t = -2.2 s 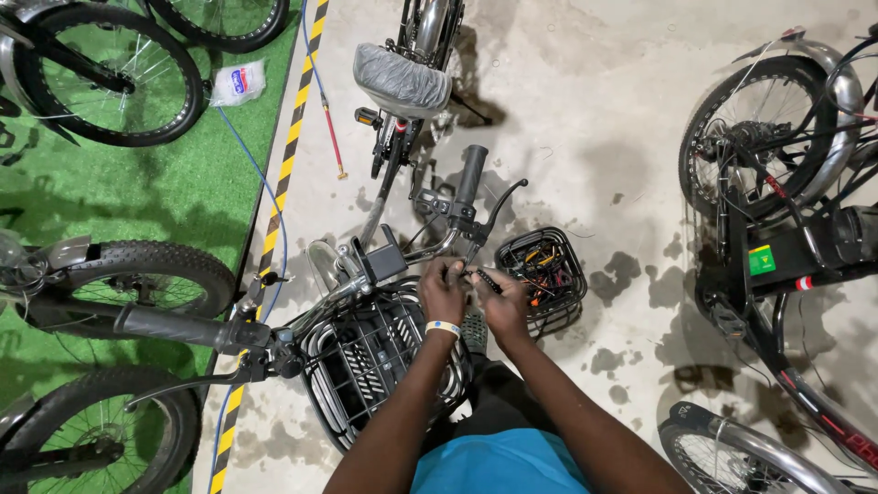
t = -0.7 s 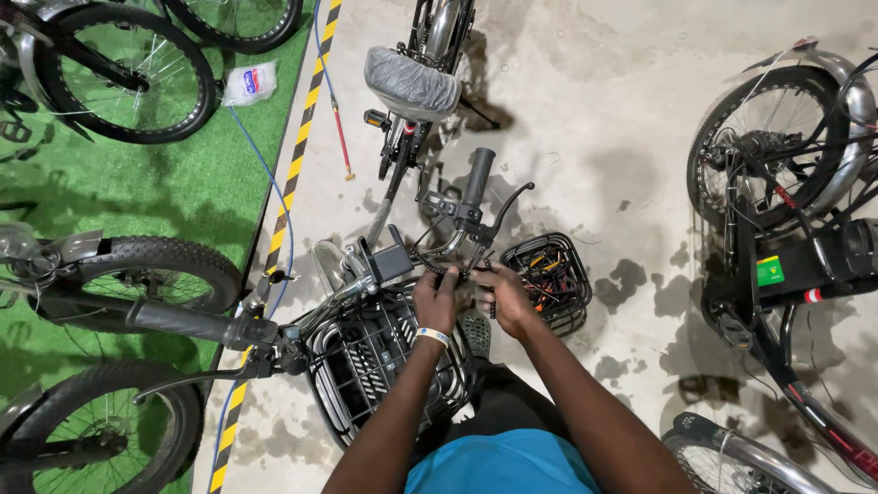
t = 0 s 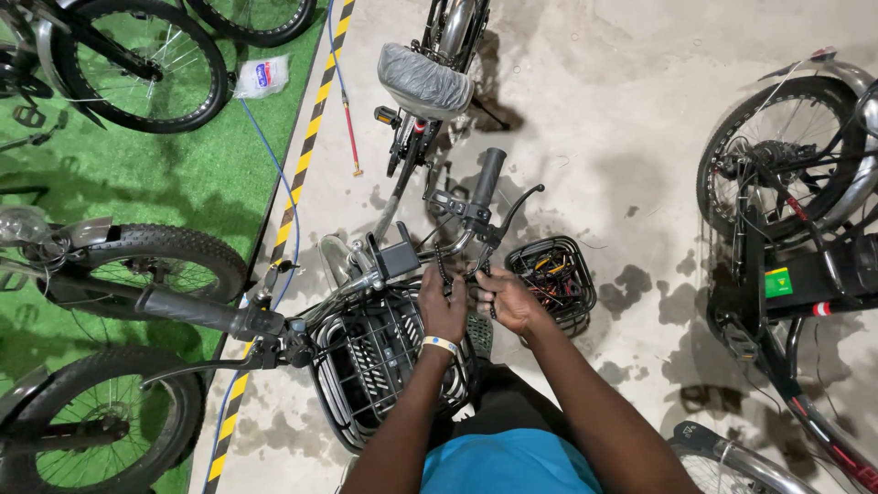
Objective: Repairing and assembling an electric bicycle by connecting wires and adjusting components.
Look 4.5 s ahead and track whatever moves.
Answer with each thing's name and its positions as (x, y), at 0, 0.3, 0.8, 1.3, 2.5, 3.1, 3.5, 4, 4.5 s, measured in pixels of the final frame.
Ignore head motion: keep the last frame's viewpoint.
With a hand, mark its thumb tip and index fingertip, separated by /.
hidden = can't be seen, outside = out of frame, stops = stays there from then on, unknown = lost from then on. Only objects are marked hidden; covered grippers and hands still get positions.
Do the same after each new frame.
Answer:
black spiral cable wrap: (479, 276) (478, 277) (485, 277) (481, 278) (484, 287) (485, 284) (482, 277) (494, 290) (499, 285)
left hand: (457, 279)/(456, 269) (459, 278)/(461, 273) (462, 282)/(470, 275) (459, 270)/(461, 274) (463, 265)/(467, 263) (470, 265)/(473, 276) (462, 268)/(469, 265) (470, 259)/(469, 257) (470, 256)/(472, 253)
right hand: (473, 275)/(471, 273) (473, 276)/(472, 276) (478, 276)/(486, 276) (471, 278)/(475, 279) (470, 257)/(472, 258) (462, 258)/(465, 259) (479, 256)/(477, 265) (475, 255)/(479, 266) (479, 256)/(481, 257)

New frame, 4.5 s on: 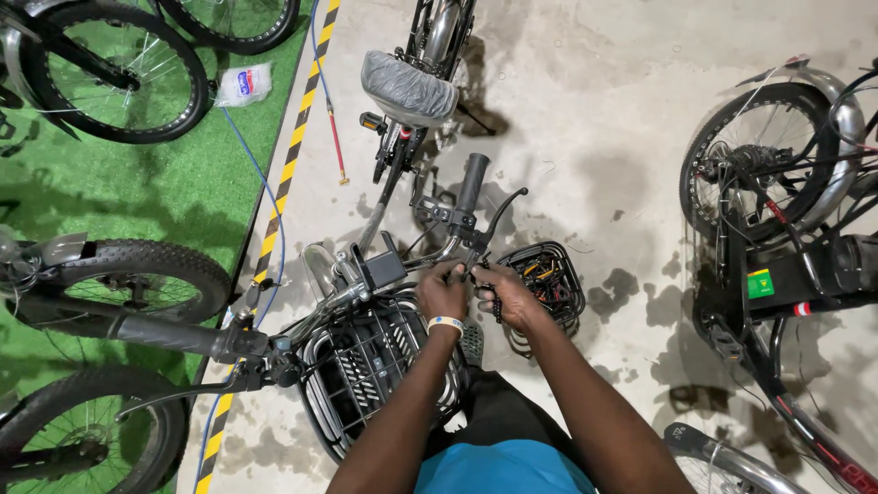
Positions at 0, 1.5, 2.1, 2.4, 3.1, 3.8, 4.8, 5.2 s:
black spiral cable wrap: (490, 296) (488, 291) (489, 284) (482, 278) (491, 272) (475, 280) (479, 288) (484, 282)
left hand: (460, 267)/(462, 264) (457, 277)/(461, 272) (459, 271)/(463, 271) (460, 275)/(462, 273) (461, 276)/(461, 267) (459, 266)/(455, 274) (466, 281)/(461, 294) (457, 281)/(454, 281)
right hand: (469, 267)/(472, 268) (468, 285)/(472, 279) (470, 286)/(477, 273) (468, 280)/(468, 267) (466, 277)/(470, 268) (467, 269)/(473, 277) (465, 277)/(465, 281) (468, 280)/(471, 278)

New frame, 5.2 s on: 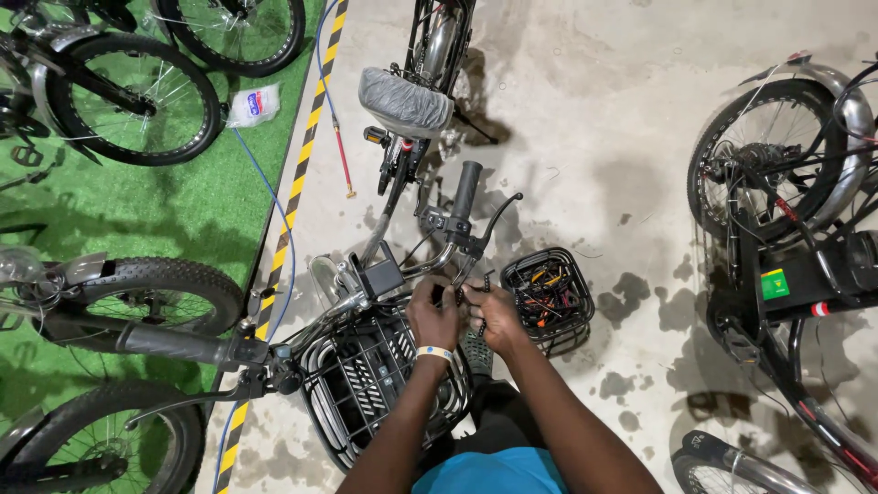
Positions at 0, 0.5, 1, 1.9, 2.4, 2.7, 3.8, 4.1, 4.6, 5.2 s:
left hand: (449, 286)/(447, 286) (456, 281)/(453, 284) (456, 280)/(459, 273) (453, 278)/(455, 273) (460, 275)/(465, 272) (458, 278)/(458, 272) stops

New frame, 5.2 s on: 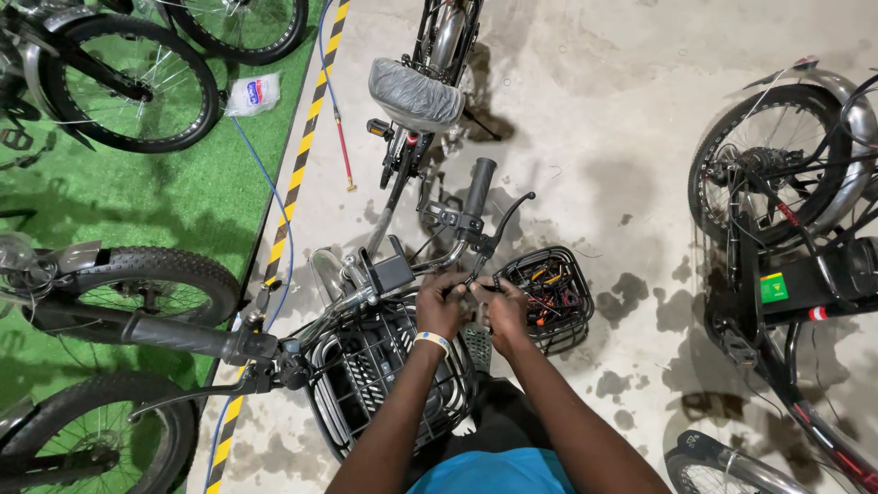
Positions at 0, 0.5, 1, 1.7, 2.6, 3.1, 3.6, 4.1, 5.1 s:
black spiral cable wrap: (484, 285) (472, 283) (471, 290) (484, 288) (462, 292) (464, 287) (468, 285) stops
left hand: (463, 286)/(468, 275) (458, 286)/(454, 276) (453, 299)/(455, 282) (459, 299)/(451, 287) (452, 285)/(447, 279) (453, 295)/(458, 275) (453, 296)/(454, 277) (449, 283)/(454, 287) (453, 293)/(449, 290)
right hand: (471, 286)/(476, 284) (465, 271)/(471, 277) (462, 271)/(468, 276) (465, 289)/(473, 281) (461, 274)/(463, 286) (464, 270)/(470, 281) (468, 268)/(471, 274) (468, 277)/(471, 280) (459, 289)/(468, 284)

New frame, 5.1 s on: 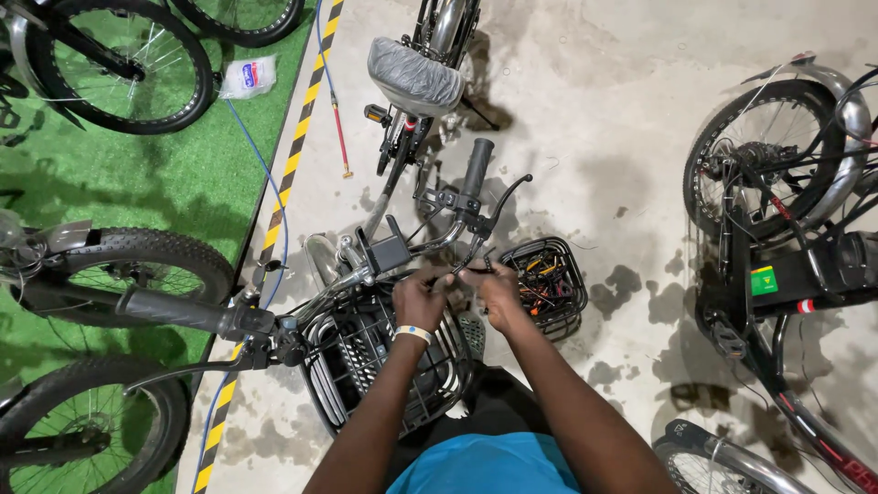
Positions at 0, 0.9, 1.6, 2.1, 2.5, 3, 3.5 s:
black spiral cable wrap: (471, 272) (467, 278) (439, 278) (438, 285) (447, 279) (442, 271) (464, 285)
black handlebar cable bundle: (434, 281) (433, 284) (420, 284) (417, 288) stops
left hand: (452, 276)/(448, 273) (455, 284)/(451, 280) (441, 285)/(432, 281) (443, 289)/(431, 285) (442, 285)/(433, 282) (436, 285)/(431, 285) (432, 290)/(433, 280)
right hand: (457, 273)/(467, 268) (457, 279)/(464, 272) (451, 261)/(456, 270) (449, 265)/(457, 268) (457, 279)/(463, 277) (447, 265)/(445, 271) (448, 279)/(463, 276)

